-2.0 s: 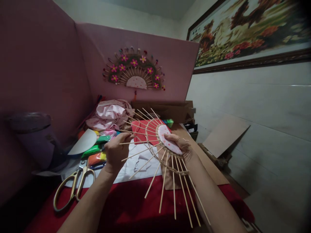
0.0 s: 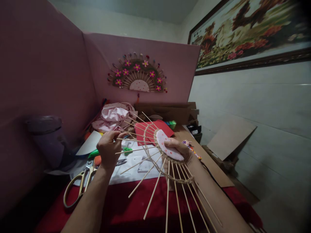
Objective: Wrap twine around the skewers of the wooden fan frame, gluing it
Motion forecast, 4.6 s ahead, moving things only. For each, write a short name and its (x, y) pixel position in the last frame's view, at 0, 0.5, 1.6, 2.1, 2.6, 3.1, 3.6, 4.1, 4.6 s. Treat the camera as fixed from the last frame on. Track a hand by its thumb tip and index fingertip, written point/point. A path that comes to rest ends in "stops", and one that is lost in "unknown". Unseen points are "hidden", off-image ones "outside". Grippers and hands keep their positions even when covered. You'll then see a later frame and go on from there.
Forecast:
wooden skewer fan frame with pink dotted base: (161, 153) (161, 155) (152, 164) (151, 163) (154, 158) (156, 157) stops
jute twine: (148, 156) (148, 157) (137, 170) (137, 169) (141, 162) stops
left hand: (125, 133)/(123, 135) (118, 131)/(118, 129) (130, 133)/(129, 136) (131, 134)/(130, 137) (132, 140)/(133, 135) (136, 139)/(136, 137) (137, 140)/(138, 139) stops
right hand: (164, 144)/(160, 144) (163, 145)/(159, 146) (156, 154)/(150, 152) (154, 154)/(150, 153) (157, 147)/(153, 148) (157, 146)/(154, 148) (159, 147)/(154, 146) (160, 145)/(156, 144) (159, 145)/(155, 144)

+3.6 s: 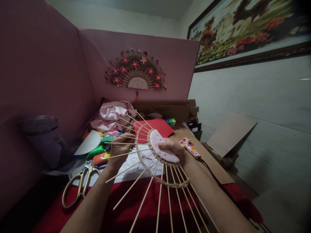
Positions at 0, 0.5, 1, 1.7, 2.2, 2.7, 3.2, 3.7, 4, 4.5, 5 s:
wooden skewer fan frame with pink dotted base: (155, 156) (155, 154) (154, 154) (154, 158) (154, 159) (154, 158) (154, 157) (154, 159) (153, 160) (152, 161) (150, 162)
jute twine: (141, 161) (142, 158) (141, 158) (140, 162) (140, 163) (140, 162) (140, 160) (138, 163) (138, 164) (136, 166) (134, 167)
left hand: (136, 139)/(136, 138) (137, 139)/(137, 137) (138, 140)/(138, 137) (132, 135)/(131, 134) (129, 133)/(129, 134) (119, 126)/(118, 127) (120, 123)/(120, 122) (116, 121)/(115, 121) (128, 122)/(126, 124) (135, 121)/(133, 125) (137, 126)/(134, 130)
right hand: (159, 146)/(153, 144) (159, 143)/(155, 142) (158, 143)/(154, 142) (158, 148)/(152, 146) (159, 149)/(153, 147) (158, 149)/(153, 149) (159, 148)/(152, 148) (160, 151)/(153, 152) (161, 152)/(152, 152) (157, 153)/(149, 151) (156, 154)/(149, 151)

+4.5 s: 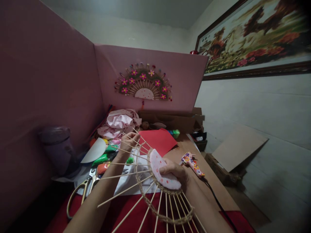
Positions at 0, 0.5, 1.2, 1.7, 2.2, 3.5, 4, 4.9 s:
wooden skewer fan frame with pink dotted base: (154, 179) (153, 180) (155, 171) stops
jute twine: (138, 182) (137, 182) (140, 173) (141, 174) stops
left hand: (141, 134)/(138, 138) (142, 140)/(139, 143) (140, 147)/(140, 144) (141, 150)/(141, 145) (142, 148)/(141, 145) (143, 146)/(142, 145) (142, 146)/(142, 147) (141, 147)/(142, 148)
right hand: (160, 172)/(152, 167) (159, 172)/(152, 167) (160, 164)/(155, 160) stops

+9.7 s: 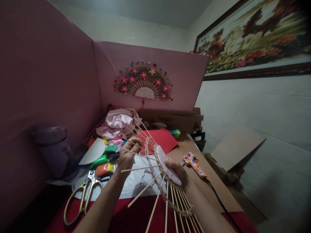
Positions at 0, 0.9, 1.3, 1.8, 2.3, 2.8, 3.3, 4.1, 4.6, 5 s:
wooden skewer fan frame with pink dotted base: (160, 173) (160, 174) (159, 174) (160, 175) (159, 177) (156, 175) (156, 173) (162, 168) (158, 170) (156, 168)
jute twine: (152, 175) (151, 176) (150, 176) (153, 179) (152, 181) (143, 178) (145, 177) (156, 170) (148, 172) (145, 170)
left hand: (140, 143)/(140, 144) (145, 146)/(144, 146) (146, 146)/(146, 148) (144, 148)/(144, 149) (143, 150)/(143, 151) (142, 147)/(143, 146) (141, 146)/(142, 147) (136, 141)/(135, 145) (142, 144)/(141, 146) (145, 146)/(142, 149)
right hand: (164, 163)/(157, 159) (164, 164)/(156, 160) (164, 165)/(156, 160) (165, 166)/(156, 163) (164, 169)/(155, 165) (162, 166)/(156, 163) (162, 165)/(155, 162) (167, 158)/(164, 160) (164, 163)/(159, 160) (163, 159)/(158, 157)

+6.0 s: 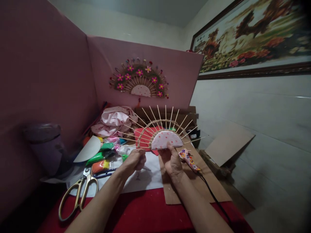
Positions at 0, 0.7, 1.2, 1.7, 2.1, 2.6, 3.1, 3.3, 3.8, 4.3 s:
wooden skewer fan frame with pink dotted base: (164, 130) (162, 131) (154, 134) (139, 131) (139, 133) (134, 134) (136, 135) (140, 136) (141, 136) (138, 135)
jute twine: (150, 126) (158, 122) (154, 122) (152, 126) (153, 132) (148, 134) (150, 135) (154, 136) stops
left hand: (147, 149)/(142, 156) (158, 186)/(160, 192) (151, 147)/(157, 147) (131, 139)/(132, 132) (131, 138)/(133, 134) (131, 140)/(132, 136) (133, 140)/(136, 137) stops
right hand: (168, 142)/(168, 138) (163, 145)/(165, 139) (152, 151)/(154, 146) (171, 146)/(169, 143) (154, 155)/(153, 158) (151, 157)/(152, 159) (160, 151)/(154, 149) (159, 150)/(154, 145) stops

